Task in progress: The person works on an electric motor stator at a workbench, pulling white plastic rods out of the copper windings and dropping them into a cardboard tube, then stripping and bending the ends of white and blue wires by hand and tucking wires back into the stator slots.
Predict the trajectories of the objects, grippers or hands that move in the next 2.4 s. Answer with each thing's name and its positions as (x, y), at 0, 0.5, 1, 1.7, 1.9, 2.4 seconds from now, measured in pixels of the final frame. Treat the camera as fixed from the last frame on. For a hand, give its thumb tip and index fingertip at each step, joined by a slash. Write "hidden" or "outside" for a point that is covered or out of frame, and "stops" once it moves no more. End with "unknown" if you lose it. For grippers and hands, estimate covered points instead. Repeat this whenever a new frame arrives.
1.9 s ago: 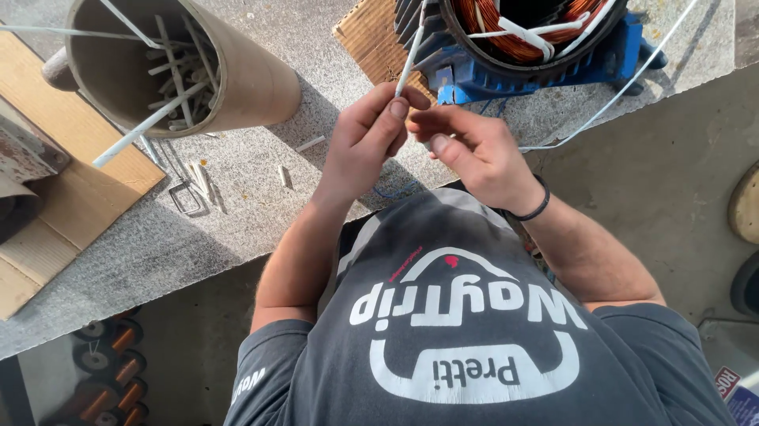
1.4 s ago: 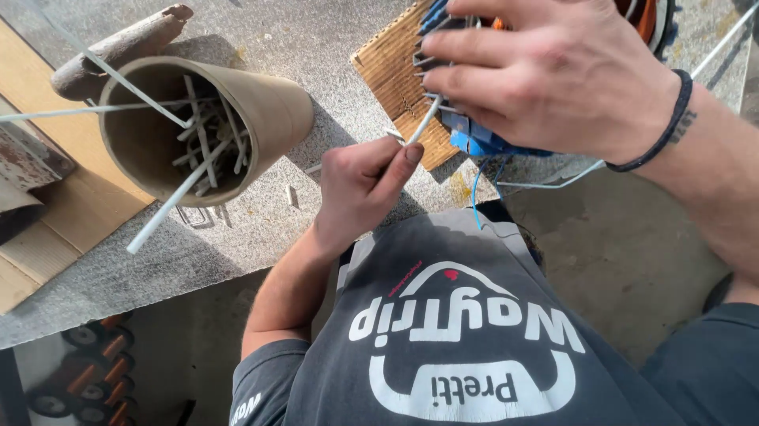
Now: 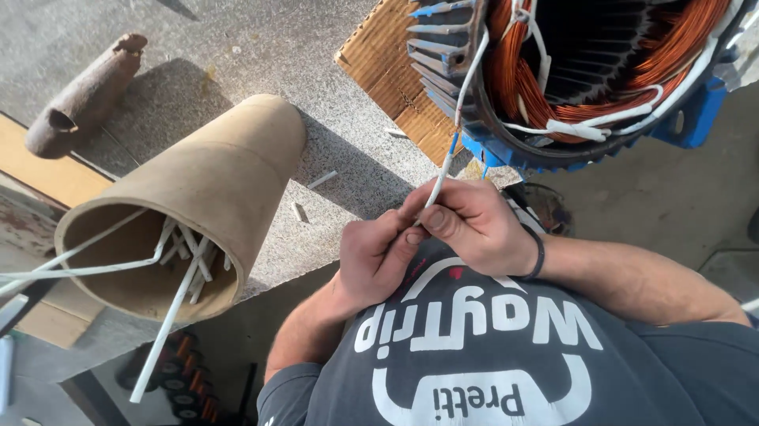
blue lead wire with white sleeve: (433, 199) (428, 190) (425, 188) (429, 186) (428, 184) (474, 190)
left hand: (420, 230)/(419, 232) (413, 230)/(419, 233) (408, 226)/(415, 225) (394, 262)/(413, 249) (396, 262)/(417, 247) (414, 135)/(420, 97)
right hand: (429, 211)/(411, 207) (430, 194)/(414, 203) (427, 197)/(406, 191) (428, 199)/(413, 200) (432, 190)/(414, 195) (482, 201)/(450, 212)

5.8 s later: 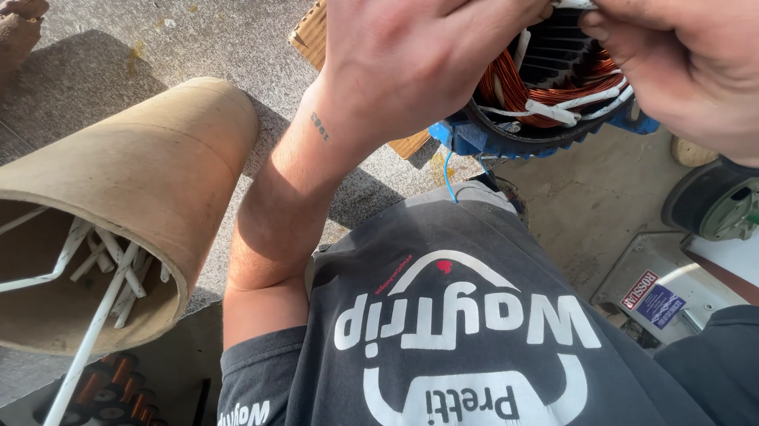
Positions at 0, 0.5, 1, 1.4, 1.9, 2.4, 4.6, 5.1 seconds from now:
blue lead wire with white sleeve: (574, 4) (575, 6) (594, 14) (612, 20) (639, 31) (691, 44) (750, 86) (747, 77)
right hand: (615, 32)/(598, 19) (615, 36)/(604, 25) (684, 24)/(668, 20) (699, 39)/(695, 9) (668, 59)/(673, 31) (698, 57)/(719, 8) unknown

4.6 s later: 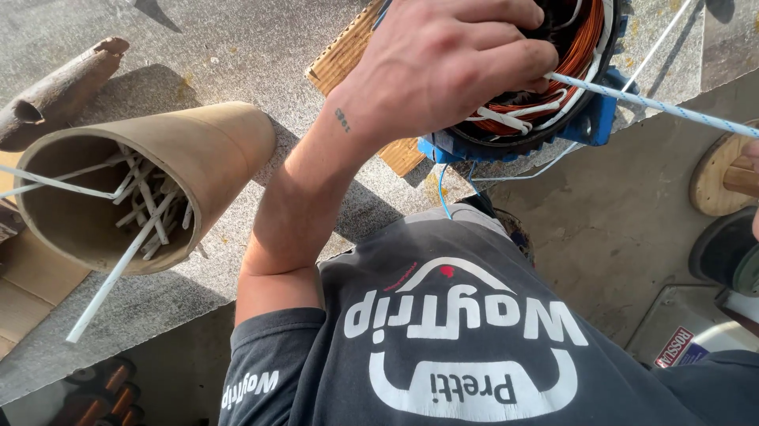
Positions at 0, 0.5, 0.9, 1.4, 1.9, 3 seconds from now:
blue lead wire with white sleeve: (640, 101) (626, 90) (607, 88) (487, 43) (466, 42) (424, 165)
left hand: (498, 71)/(533, 55) (462, 46)/(507, 11) (453, 63)/(458, 46) (445, 43)/(441, 27) (430, 51)/(433, 37) (407, 119)/(405, 86)

